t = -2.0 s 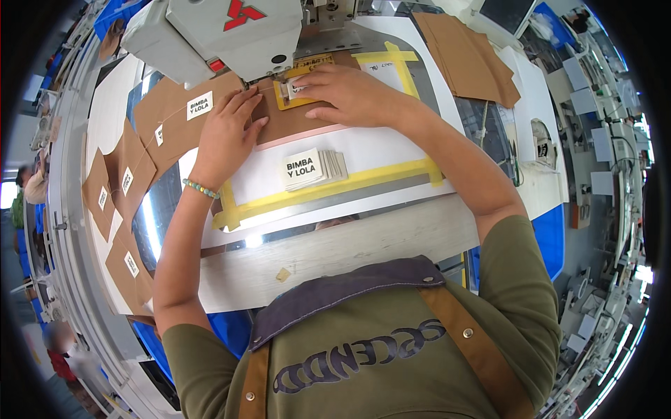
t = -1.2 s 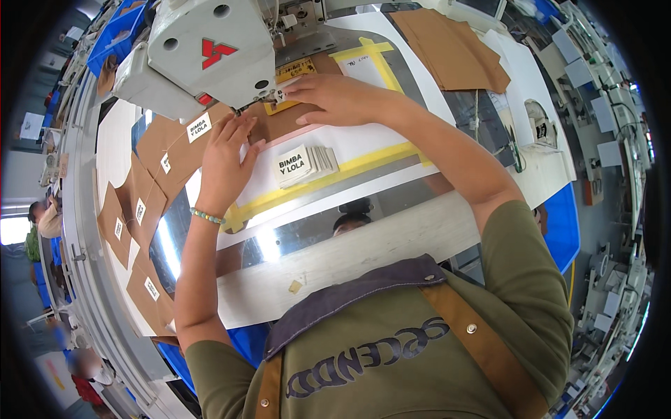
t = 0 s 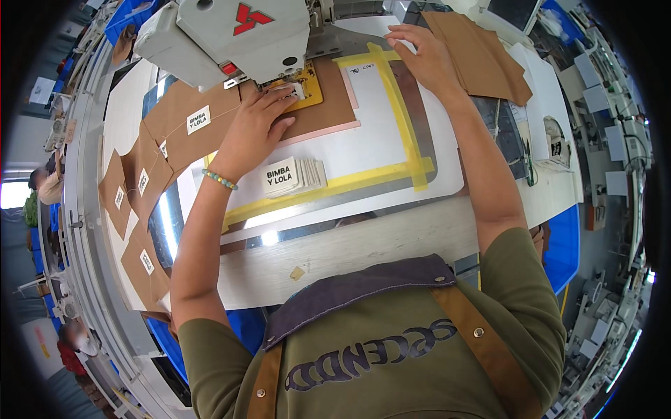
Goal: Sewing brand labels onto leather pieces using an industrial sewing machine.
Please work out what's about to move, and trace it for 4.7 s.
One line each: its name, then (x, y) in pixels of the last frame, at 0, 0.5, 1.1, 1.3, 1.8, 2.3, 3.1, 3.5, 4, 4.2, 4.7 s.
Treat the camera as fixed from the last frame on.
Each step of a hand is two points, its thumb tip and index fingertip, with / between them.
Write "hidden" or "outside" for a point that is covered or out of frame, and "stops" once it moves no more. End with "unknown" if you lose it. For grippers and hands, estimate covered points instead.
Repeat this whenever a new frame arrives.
brown leather piece with label: (299, 107) (299, 107) (299, 107) (299, 107) (304, 105) (301, 114) (212, 119) (193, 125) stops
brown leather piece: hidden hidden hidden hidden hidden hidden (478, 62) (473, 57) (425, 57) (391, 71) (338, 102)
brown leather piece with label: (198, 119) (198, 119) (198, 119) (198, 119) (198, 119) (198, 119) (164, 139) (146, 150) (140, 163) stops
left hand: (287, 120)/(293, 99) (285, 120)/(294, 98) (275, 115)/(271, 93) (250, 132)/(242, 102) (255, 134)/(255, 104) (231, 147)/(244, 132) (194, 134)/(193, 112) (168, 142)/(157, 126) (271, 140)/(281, 115) (286, 142)/(299, 122) (282, 146)/(297, 119)
right hand: (391, 43)/(388, 37) (390, 45)/(387, 38) (360, 77)/(353, 61) (341, 112)/(335, 90) (349, 114)/(353, 97) (363, 124)/(364, 112) (467, 84)/(473, 85) (465, 79)/(473, 81) (403, 87)/(404, 82) (359, 112)/(353, 110) (336, 106)/(336, 90)

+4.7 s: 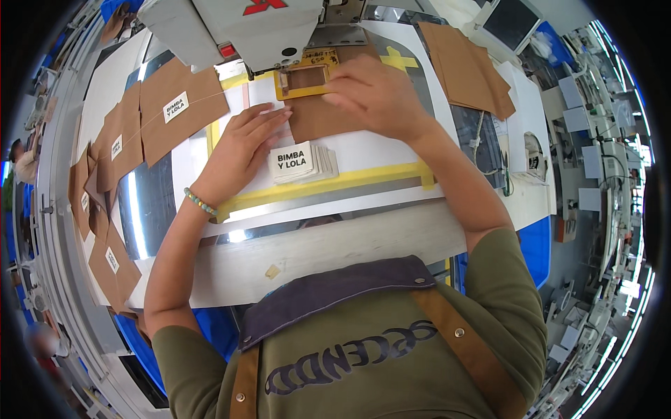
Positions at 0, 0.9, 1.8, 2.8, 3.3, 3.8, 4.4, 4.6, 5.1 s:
brown leather piece: (333, 100) (305, 102) (319, 102) (304, 98) stops
white BIMBA Y LOLA label: (290, 160) (290, 160) (290, 160) (290, 160) (290, 160) (296, 155) (307, 84) stops
left hand: (268, 140)/(287, 113) (247, 152)/(259, 119) (249, 157)/(261, 129) (254, 163)/(261, 130) (250, 157)/(256, 126) (242, 155)/(250, 127) (282, 126)/(296, 95) stops
right hand: (329, 103)/(331, 88) (354, 127)/(349, 89) (370, 143)/(365, 100) (373, 148)/(363, 115) (347, 158)/(335, 126) (309, 172)/(309, 146) (316, 94)/(313, 78) (329, 104)/(326, 86) (324, 106)/(324, 86)

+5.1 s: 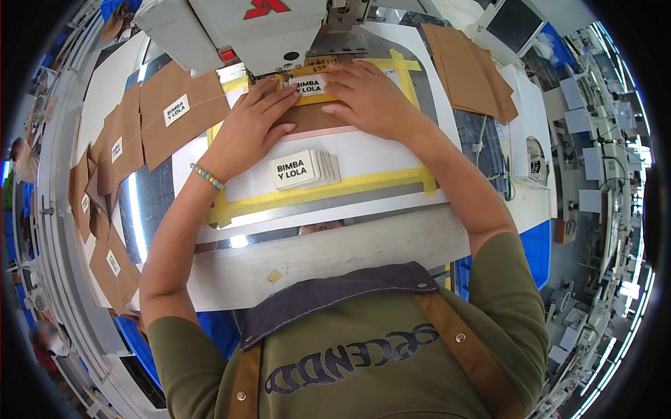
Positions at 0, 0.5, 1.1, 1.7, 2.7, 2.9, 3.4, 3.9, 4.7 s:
white BIMBA Y LOLA label: (307, 86) (286, 86) (286, 86) (286, 86) (286, 86) (286, 86) (286, 86) (286, 86) (297, 82)
left hand: (286, 127)/(296, 94) (274, 130)/(282, 103) unknown
right hand: (327, 110)/(328, 89) (310, 109)/(305, 89) (304, 110)/(301, 95) (305, 98)/(298, 81) (368, 63)/(364, 54) (368, 62)/(364, 53) (366, 63)/(364, 55) (362, 64)/(360, 56) (327, 117)/(335, 105)

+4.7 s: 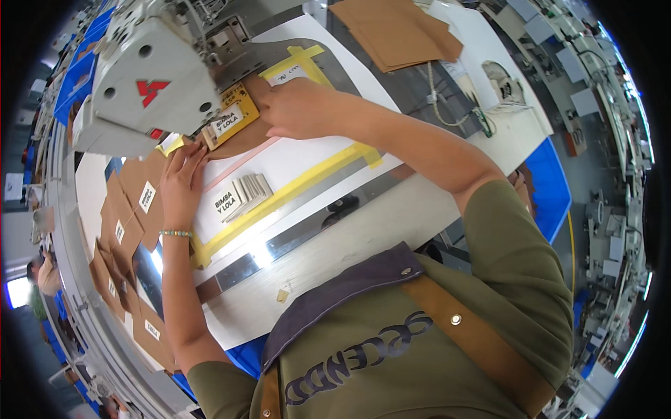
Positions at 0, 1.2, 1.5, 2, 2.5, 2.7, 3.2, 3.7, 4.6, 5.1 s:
brown leather piece: (236, 128) (158, 179) (155, 185) stops
brown leather piece: (396, 29) (382, 29) (314, 80) (257, 131) (250, 134) stops
white BIMBA Y LOLA label: (226, 122) (157, 179) (153, 185) stops
left hand: (204, 164)/(204, 149) (159, 204)/(158, 180) (233, 178)/(239, 150) (238, 188)/(242, 157) (235, 194)/(224, 163) (237, 193)/(222, 162) (227, 201)/(217, 166) (228, 201)/(221, 173) (235, 202)/(229, 170) (229, 201)/(223, 175)
right hand: (276, 134)/(280, 120) (371, 34)/(370, 30) (287, 137)/(286, 134) (268, 120)/(272, 112) (311, 144)/(294, 109) (296, 129)/(284, 96) (322, 139)/(301, 105) (326, 146)/(306, 122) stops

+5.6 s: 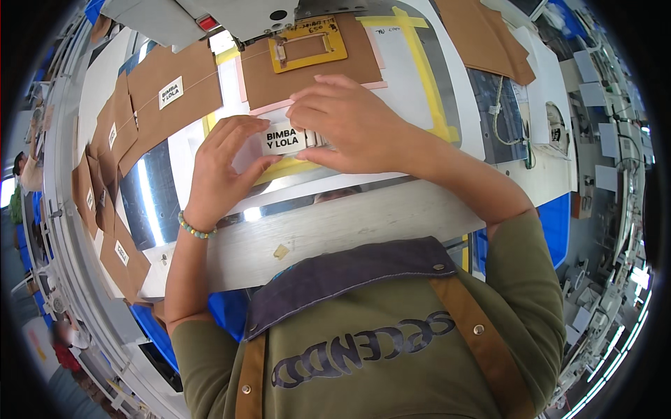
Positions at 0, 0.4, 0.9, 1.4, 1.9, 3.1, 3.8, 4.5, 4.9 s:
white BIMBA Y LOLA label: (283, 137) (281, 116) (304, 45) (302, 44) (302, 32) stops
left hand: (270, 161)/(265, 126) (266, 139)/(262, 104) (285, 96)/(293, 62) (287, 91)/(293, 57) (264, 102)/(268, 65) (249, 98)/(253, 71) (259, 80)/(268, 54) (263, 83)/(276, 61) (265, 78)/(279, 56)
right hand: (303, 157)/(296, 128) (303, 134)/(300, 111) (316, 57)/(311, 41) (331, 73)/(327, 52) (313, 76)/(306, 55) (312, 60)/(304, 44) (389, 7)/outside (386, 14)/(384, 6) (386, 16)/(385, 7)

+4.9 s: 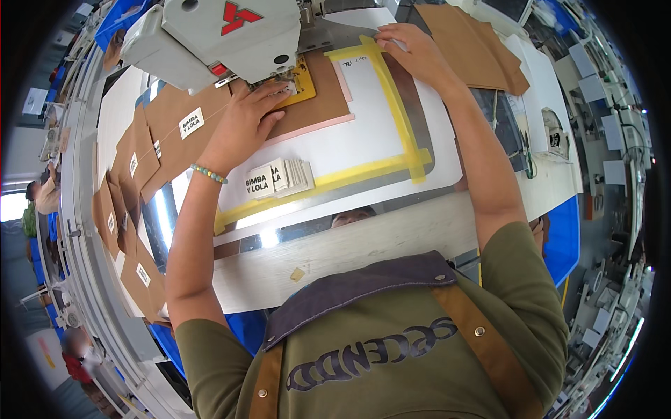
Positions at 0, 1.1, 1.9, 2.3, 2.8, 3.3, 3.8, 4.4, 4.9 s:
brown leather piece: (191, 124) (191, 124) (153, 160) (140, 161) (139, 173) stops
brown leather piece: (291, 105) (288, 97) (207, 127) (191, 139) stops
brown leather piece: hidden (473, 51) (473, 51) (474, 54) (461, 48) (382, 64) (390, 58) (307, 103) (314, 97)
white BIMBA Y LOLA label: (191, 124) (191, 124) (154, 164) (149, 169) (141, 176) stops
white BIMBA Y LOLA label: (279, 89) (278, 83) (204, 128) (187, 138) stops
left hand: (276, 114)/(287, 92) (242, 131)/(239, 101) (169, 176)/(175, 161) (156, 184)/(157, 155) (223, 160)/(232, 137) (281, 157)/(295, 132) (266, 163)/(280, 138) (267, 157)/(275, 129) (263, 149)/(271, 121)
right hand: (382, 44)/(380, 35) (355, 103)/(349, 88) (466, 77)/(465, 68) (470, 81)/(471, 80) (458, 38)/(456, 28) (349, 110)/(338, 106) (395, 97)/(381, 92) (341, 128)/(336, 117) (386, 124)/(375, 92)

